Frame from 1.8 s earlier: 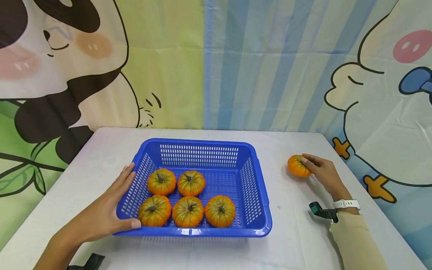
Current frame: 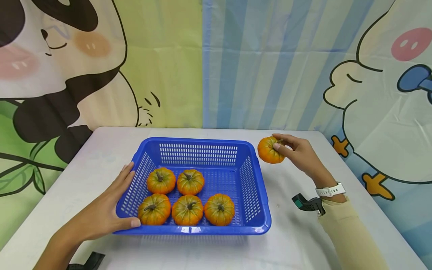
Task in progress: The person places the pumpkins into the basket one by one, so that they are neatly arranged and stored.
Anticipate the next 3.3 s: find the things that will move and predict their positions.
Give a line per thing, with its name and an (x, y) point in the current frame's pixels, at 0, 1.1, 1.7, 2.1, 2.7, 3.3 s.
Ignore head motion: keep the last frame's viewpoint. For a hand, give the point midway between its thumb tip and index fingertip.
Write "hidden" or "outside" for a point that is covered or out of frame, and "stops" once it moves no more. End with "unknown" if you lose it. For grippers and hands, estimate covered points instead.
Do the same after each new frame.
small orange pumpkin: (271, 150) (241, 148) (226, 150) (219, 156) (217, 170) (216, 178)
right hand: (273, 141) (239, 139) (224, 141) (216, 147) (211, 162) (208, 173)

